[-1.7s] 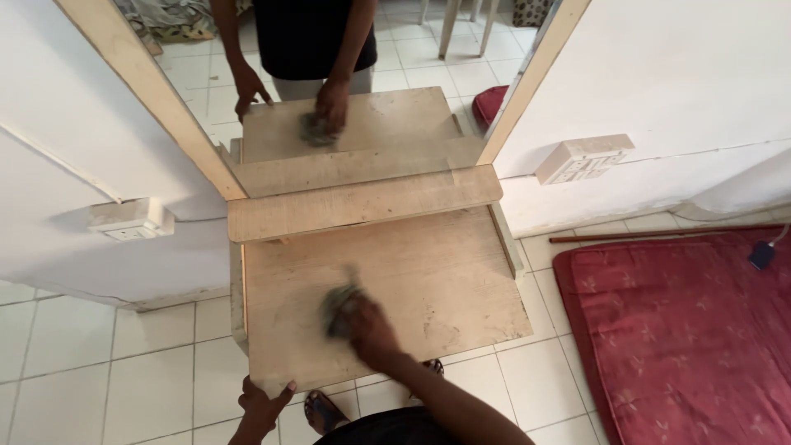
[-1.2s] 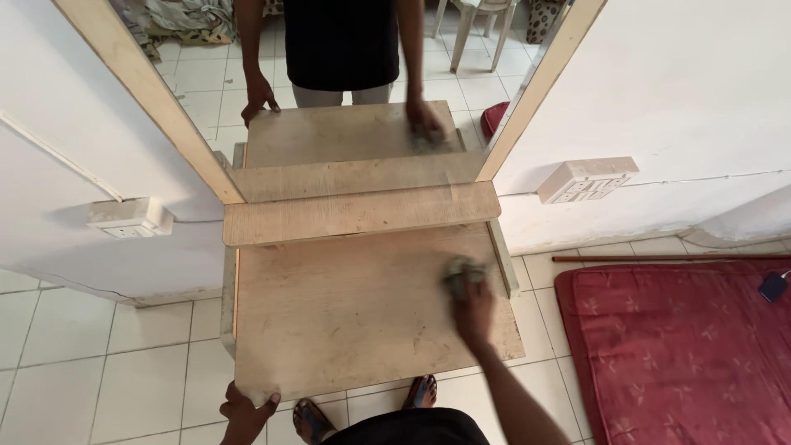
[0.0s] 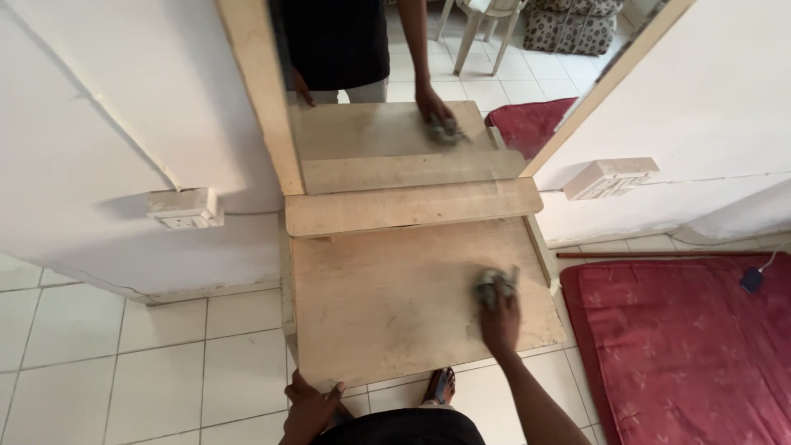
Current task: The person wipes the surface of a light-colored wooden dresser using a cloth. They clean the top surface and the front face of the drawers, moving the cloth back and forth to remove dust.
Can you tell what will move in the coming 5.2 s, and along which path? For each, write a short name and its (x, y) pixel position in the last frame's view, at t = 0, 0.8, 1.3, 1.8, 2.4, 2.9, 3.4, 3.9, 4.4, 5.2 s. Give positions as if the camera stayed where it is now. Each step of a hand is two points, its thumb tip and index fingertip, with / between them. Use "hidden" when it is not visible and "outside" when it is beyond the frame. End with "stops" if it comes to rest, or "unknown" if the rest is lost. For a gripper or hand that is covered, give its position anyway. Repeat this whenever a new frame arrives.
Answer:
gray-green cleaning cloth: (496, 287) (360, 308) (528, 294) (380, 368) (498, 281) (424, 309) (516, 279) (329, 343) (520, 262) (345, 322)
left hand: (341, 384)/(296, 370) (340, 385)/(307, 388) (323, 393)/(287, 394) (323, 391)/(288, 398) (319, 392)/(291, 399) (332, 385)/(295, 389) (336, 386)/(301, 391) (328, 389)/(298, 384) (325, 382)/(293, 387) (337, 387)/(307, 387)
right hand: (483, 306)/(496, 276) (373, 327)/(357, 306) (515, 307)/(533, 284) (401, 389)/(377, 377) (491, 304)/(496, 275) (439, 331)/(419, 317) (491, 284)/(510, 259) (332, 382)/(309, 357) (513, 282)/(521, 258) (356, 360)/(332, 333)

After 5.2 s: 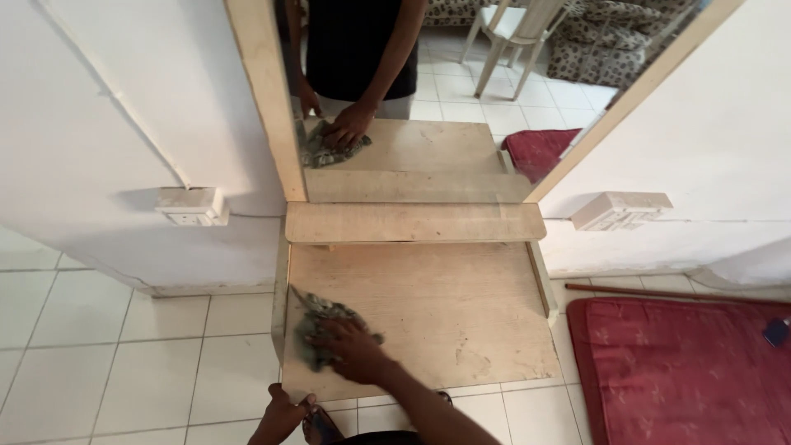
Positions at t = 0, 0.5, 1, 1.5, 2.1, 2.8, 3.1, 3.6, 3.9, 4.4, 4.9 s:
gray-green cleaning cloth: (324, 329) (505, 318) (387, 338) (516, 291) (356, 331) (336, 281) (339, 323) (345, 316) (348, 268) (350, 346) (360, 271)
left hand: (315, 394)/(286, 392) (303, 388)/(269, 387) (298, 392)/(257, 387) (367, 385)/(327, 343) (361, 383)/(327, 341) (339, 308)/(320, 271) (336, 350)/(323, 313) (346, 348)/(325, 308) (357, 290)/(334, 256) (350, 383)/(332, 337) (372, 291)/(346, 262)
right hand: (331, 368)/(309, 339) (480, 332)/(498, 310) (400, 374)/(380, 346) (505, 310)/(516, 286) (359, 370)/(341, 340) (406, 355)/(402, 347) (420, 350)/(412, 346) stops

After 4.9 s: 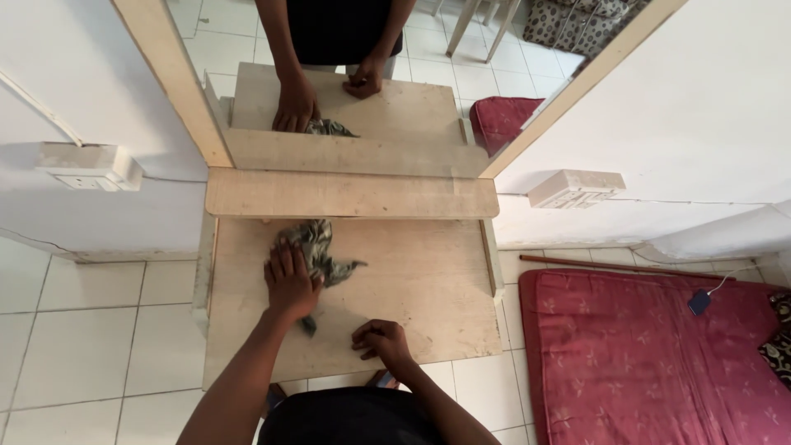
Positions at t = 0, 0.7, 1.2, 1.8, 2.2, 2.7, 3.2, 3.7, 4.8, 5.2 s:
gray-green cleaning cloth: (310, 253) (345, 311) (356, 247) (315, 347) (288, 256) (271, 328) (259, 248) (274, 323) (264, 250) (300, 325)
left hand: (323, 275)/(295, 243) (343, 346)/(327, 309) (360, 267)/(344, 236) (287, 376)/(298, 335) (282, 280)/(276, 243) (261, 356)/(267, 319) (264, 269)/(260, 229) (266, 355)/(271, 312) (261, 262)/(274, 228) (296, 368)/(308, 317)
right hand: (366, 337)/(357, 336) (378, 358)/(371, 361) (386, 349)/(379, 351) (383, 344)/(379, 347) (383, 354)/(379, 349) (383, 350)/(381, 352) (384, 353)/(378, 352) (388, 348)/(381, 348) (391, 346)/(383, 351) (396, 344)/(385, 348)

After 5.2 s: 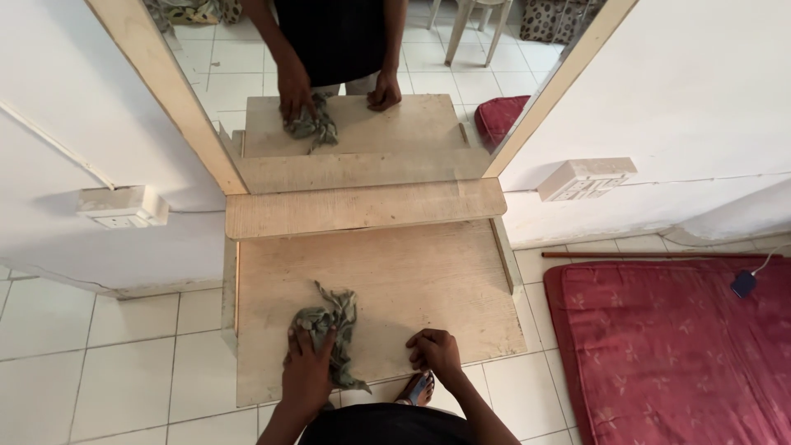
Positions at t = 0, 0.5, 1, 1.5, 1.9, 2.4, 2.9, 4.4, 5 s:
gray-green cleaning cloth: (328, 331) (330, 267) (338, 334) (307, 276) (315, 277) (316, 331) (334, 261) (364, 346) (376, 281)
left hand: (328, 372)/(334, 323) (330, 287)/(334, 251) (327, 370)/(339, 327) (302, 302)/(310, 265) (311, 306)/(316, 270) (304, 366)/(316, 323) (333, 266)/(333, 226) (345, 375)/(362, 340) (374, 304)/(377, 274)
right hand: (421, 341)/(411, 346) (424, 346)/(413, 346) (426, 344)/(416, 345) (428, 344)/(416, 342) (427, 344)/(416, 342) (426, 343)/(415, 342) (424, 346)/(414, 342) (428, 344)/(417, 344) (410, 352)/(422, 309)

